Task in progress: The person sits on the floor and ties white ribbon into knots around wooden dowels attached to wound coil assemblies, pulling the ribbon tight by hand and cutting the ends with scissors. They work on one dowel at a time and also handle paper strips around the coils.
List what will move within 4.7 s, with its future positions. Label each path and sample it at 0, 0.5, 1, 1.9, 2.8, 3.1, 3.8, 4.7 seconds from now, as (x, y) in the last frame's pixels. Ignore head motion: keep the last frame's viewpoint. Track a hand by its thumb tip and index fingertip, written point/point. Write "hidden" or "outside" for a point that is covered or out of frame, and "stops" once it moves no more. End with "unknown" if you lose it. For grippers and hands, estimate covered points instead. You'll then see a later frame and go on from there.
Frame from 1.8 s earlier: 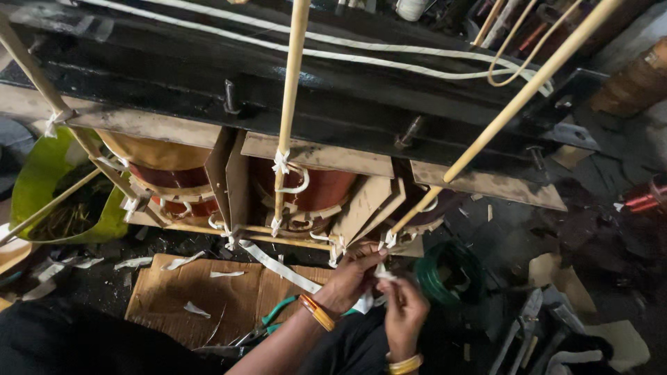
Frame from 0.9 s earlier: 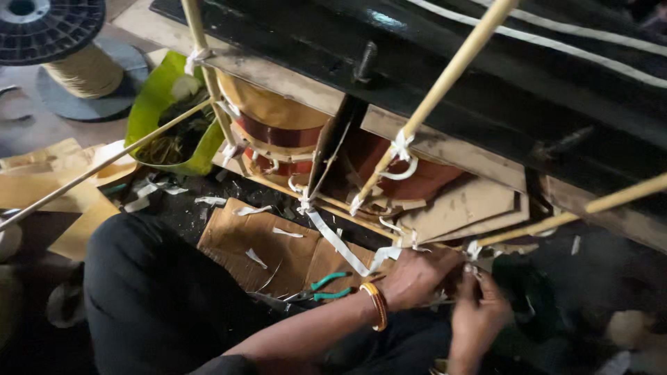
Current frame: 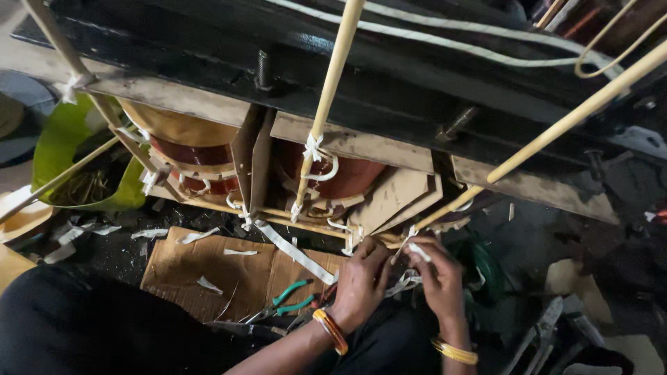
white cloth ribbon with small roll: (313, 268) (320, 269) (322, 257) (328, 241) (322, 270) (330, 267) (322, 261) (303, 309)
green-handled cutters: (382, 288) (382, 288) hidden hidden hidden (440, 280) (423, 270) (394, 289)
left hand: (389, 265)/(391, 256) (391, 257)/(396, 248) (395, 259)/(406, 236) (392, 262)/(398, 251) (404, 249)/(407, 240) (406, 249)/(415, 260) (392, 256)/(395, 261) (245, 222)/(233, 210)
right hand: (411, 254)/(408, 244) (421, 263)/(414, 253) (408, 252)/(406, 249) (439, 261)/(430, 257) (362, 275)/(365, 267) (420, 283)/(422, 276) (420, 282)/(426, 258) (340, 343)/(330, 346)

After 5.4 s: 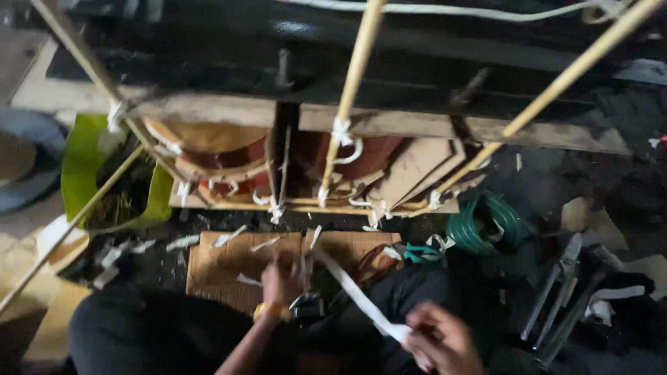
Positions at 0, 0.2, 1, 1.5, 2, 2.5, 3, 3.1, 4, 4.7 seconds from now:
white cloth ribbon with small roll: (360, 297) (413, 334) (446, 264) (490, 231) (499, 145) (498, 137) (484, 259) (487, 250) (514, 167) (492, 238)
left hand: (298, 259)/(291, 258) (302, 254)/(300, 252) (516, 105)/(505, 102) (482, 202)/(484, 164) (467, 153)/(456, 165) (465, 134)/(465, 141) (485, 151)/(491, 155) (487, 154)/(496, 158) (503, 173)/(523, 170) (499, 164)/(506, 178)
right hand: (413, 338)/(417, 331) (526, 303)/(524, 295) (520, 134)/(540, 105) (499, 166)/(500, 161) (495, 155)/(497, 152) (490, 148)/(493, 138) (537, 159)/(529, 153) (547, 161)/(541, 150) (525, 198)/(542, 181) (511, 157)/(499, 158)

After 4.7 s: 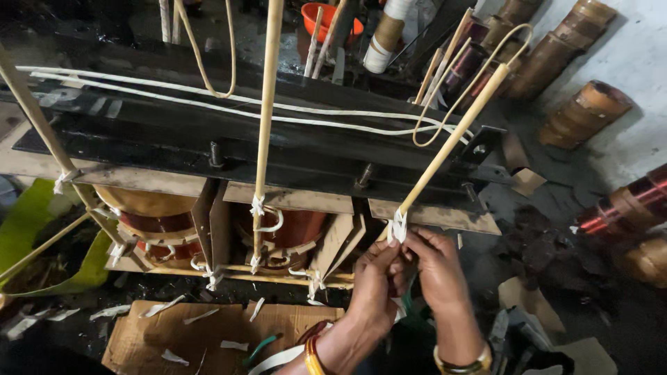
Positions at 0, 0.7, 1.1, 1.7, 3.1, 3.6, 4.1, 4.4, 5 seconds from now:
white cloth ribbon with small roll: (396, 307) (318, 297) (312, 286) (310, 309) (308, 290) (417, 252) (399, 290) (301, 339) (315, 314)
left hand: (395, 240)/(400, 252) (398, 245)/(398, 237) (373, 264)/(376, 245) (402, 256)/(399, 246) (384, 255)/(394, 228) (388, 262)/(389, 246) (390, 256)/(387, 239) (408, 230)/(411, 236) (402, 236)/(404, 234)
right hand: (410, 235)/(403, 236) (420, 247)/(411, 247) (450, 208)/(440, 219) (416, 246)/(405, 235) (411, 253)/(406, 244) (434, 214)/(436, 210) (421, 241)/(426, 245) (365, 289)/(371, 287) (377, 321)/(379, 326)

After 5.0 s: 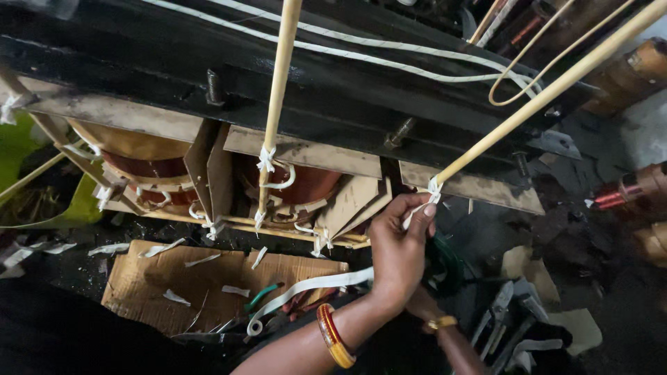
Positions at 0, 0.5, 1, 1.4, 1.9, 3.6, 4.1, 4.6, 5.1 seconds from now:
white cloth ribbon with small roll: (325, 281) (319, 280) (303, 278) (280, 286) (239, 305) hidden hidden hidden hidden
green-handled cutters: hidden (466, 223) (469, 214) (451, 256) (288, 278) (271, 272) stops
long tan paper strip: hidden hidden outside outside outside outside outside (23, 304) (251, 349)
left hand: (433, 206)/(435, 204) (432, 205)/(441, 214) (433, 207)/(444, 213) (405, 255)/(412, 257) (225, 321)/(224, 315) (210, 333)/(216, 317) outside (23, 372)/(20, 344) (223, 355)/(235, 349)
right hand: (382, 280)/(382, 285) (450, 236)/(456, 216) (456, 232)/(461, 209) (434, 267)/(444, 256) (292, 286)/(299, 270) (335, 239)/(342, 222) (190, 252)/(189, 243) (169, 295)/(169, 288) (327, 323)/(326, 312)

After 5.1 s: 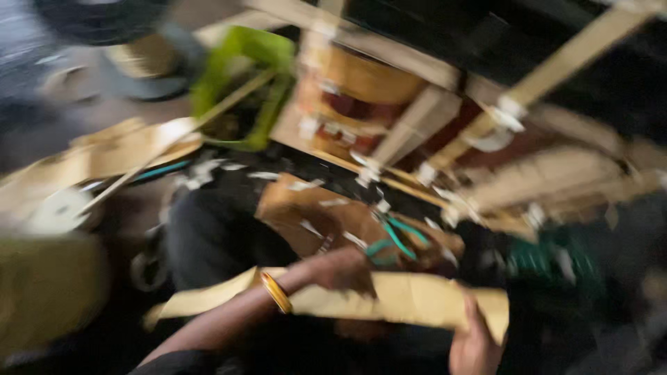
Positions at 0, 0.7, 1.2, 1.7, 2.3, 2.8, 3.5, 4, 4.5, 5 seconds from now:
long tan paper strip: (391, 297) (440, 308) (424, 300) (450, 320) (445, 326) (434, 332) (458, 359) (450, 348) (456, 346) (442, 345)
short torn piece of tan paper: hidden hidden (322, 269) (292, 223) stops
left hand: (371, 294)/(378, 293) (394, 266)/(395, 261) (384, 254)/(379, 255) (380, 244)/(375, 237) (397, 282)/(396, 274) (382, 278)/(393, 284) (425, 316)/(433, 316) (402, 291)/(405, 287) (396, 290)/(410, 293) (390, 296)/(401, 297)
right hand: (457, 297)/(454, 285) (516, 356)/(510, 348) (492, 345)/(483, 340) (496, 364)/(488, 367) outside/(495, 366) outside outside outside outside outside

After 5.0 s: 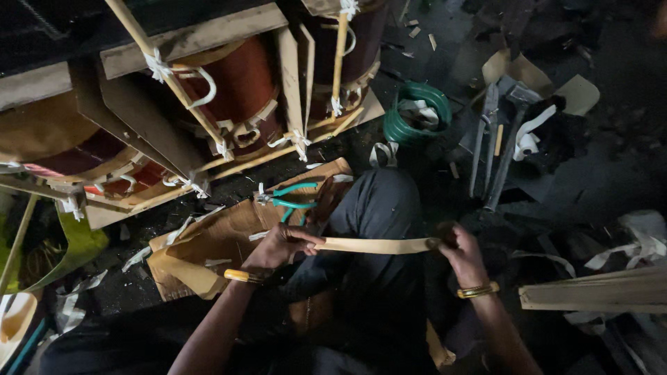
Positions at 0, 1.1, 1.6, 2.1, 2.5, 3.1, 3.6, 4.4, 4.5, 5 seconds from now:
long tan paper strip: (375, 246) (270, 260) (227, 284) (204, 287) (165, 314) (149, 271) (159, 222) (116, 228) (115, 225) (135, 201)
left hand: (313, 249)/(321, 241) (236, 311)/(255, 294) (198, 292)/(206, 290) (178, 241)/(184, 224) (146, 250)/(152, 224) (96, 227)/(71, 204) (8, 139)/outside (24, 163)/(11, 146) (24, 162)/(7, 145) (28, 158)/(23, 149)
right hand: (434, 241)/(433, 233) (426, 229)/(427, 216) (421, 202)/(421, 189) unknown

